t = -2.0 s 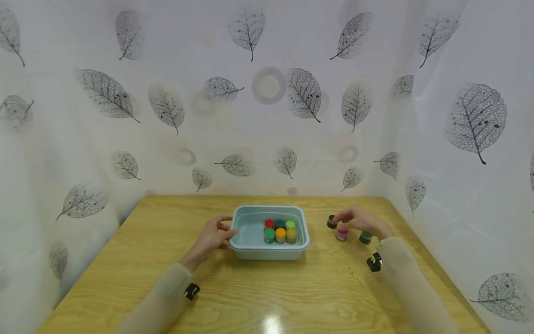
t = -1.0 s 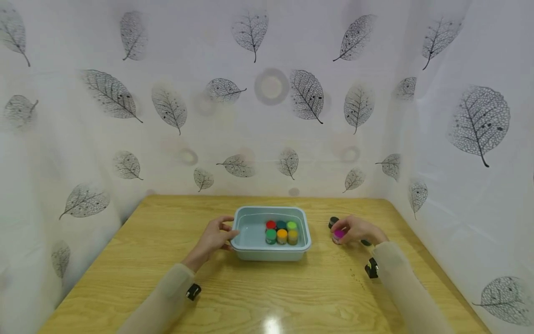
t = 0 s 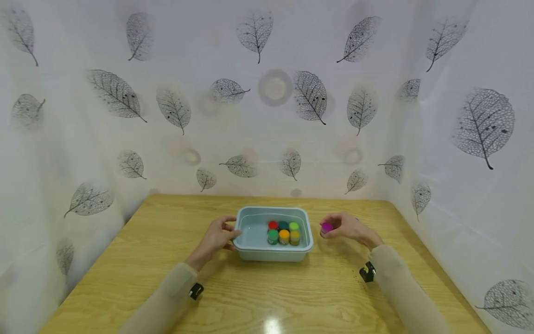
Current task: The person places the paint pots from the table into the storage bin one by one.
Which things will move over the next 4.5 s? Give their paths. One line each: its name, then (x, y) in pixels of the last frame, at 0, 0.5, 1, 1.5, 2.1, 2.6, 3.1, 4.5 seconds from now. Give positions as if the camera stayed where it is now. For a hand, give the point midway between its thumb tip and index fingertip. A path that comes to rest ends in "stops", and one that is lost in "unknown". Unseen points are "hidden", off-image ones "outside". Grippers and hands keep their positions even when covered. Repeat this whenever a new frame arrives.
magenta paint pot: (326, 229) (318, 220) (306, 216) (295, 218) (279, 220) (272, 221) (268, 223) (262, 229)
right hand: (323, 231) (314, 222) (301, 216) (290, 219) (274, 221) (267, 222) (263, 223) (259, 228)

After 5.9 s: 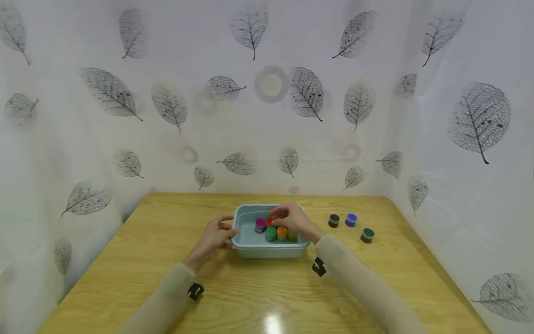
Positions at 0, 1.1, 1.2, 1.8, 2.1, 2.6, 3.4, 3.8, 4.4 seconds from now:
dark green paint pot: (367, 235) (367, 235) (367, 235) (367, 235) (367, 235) (367, 235) (366, 236) (365, 236) (347, 234)
right hand: (270, 220) (303, 217) (306, 218) (332, 220) (340, 222) (356, 225) (363, 237) (363, 237) (344, 234)

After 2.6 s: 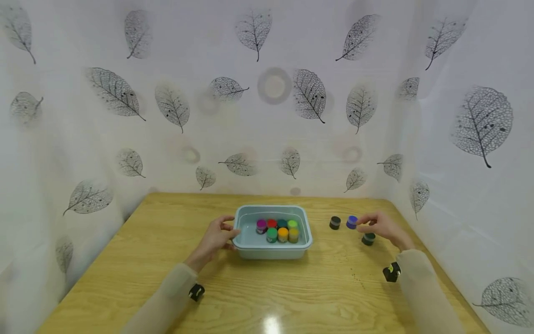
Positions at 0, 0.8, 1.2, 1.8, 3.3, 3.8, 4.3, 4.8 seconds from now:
dark green paint pot: (368, 238) (368, 238) (367, 238) (349, 236) (298, 225) (281, 228) (270, 233) (265, 233)
right hand: (357, 228) (364, 239) (364, 240) (346, 236) (294, 226) (276, 231) (265, 234) (261, 234)

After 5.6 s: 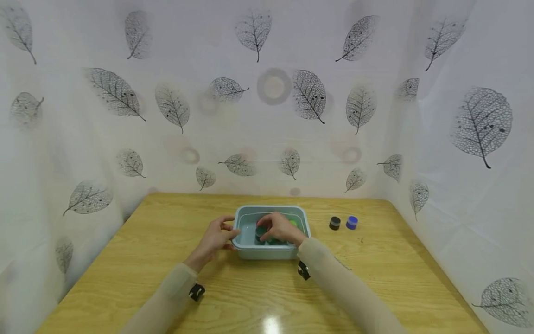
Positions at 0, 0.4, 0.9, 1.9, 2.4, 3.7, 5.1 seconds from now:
right hand: (258, 234) (258, 234) (258, 235) (258, 236) (259, 235) (298, 213) (330, 217)

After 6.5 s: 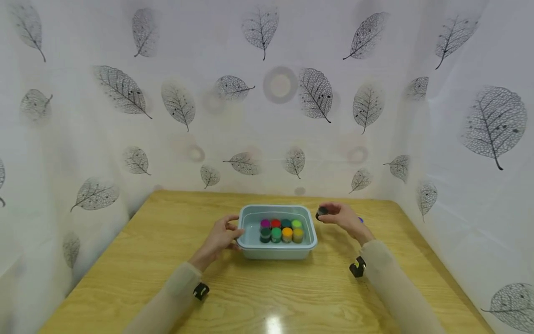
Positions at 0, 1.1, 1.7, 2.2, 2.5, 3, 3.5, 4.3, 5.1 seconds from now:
black paint pot: (322, 214) (298, 212) (282, 220) (270, 222) (262, 226) (256, 224) stops
right hand: (319, 213) (293, 211) (278, 222) (266, 225) (259, 225) (254, 224) stops

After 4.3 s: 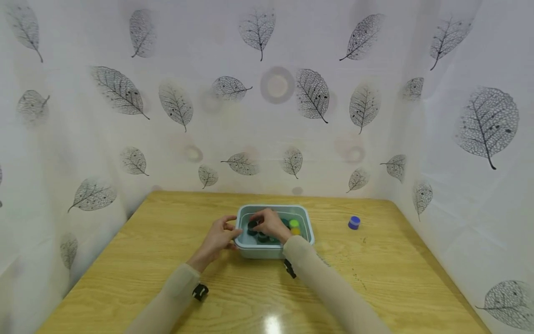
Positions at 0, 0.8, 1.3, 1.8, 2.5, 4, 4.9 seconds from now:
right hand: (250, 225) (252, 224) (257, 227) (269, 223) (292, 215) (349, 216) (347, 223)

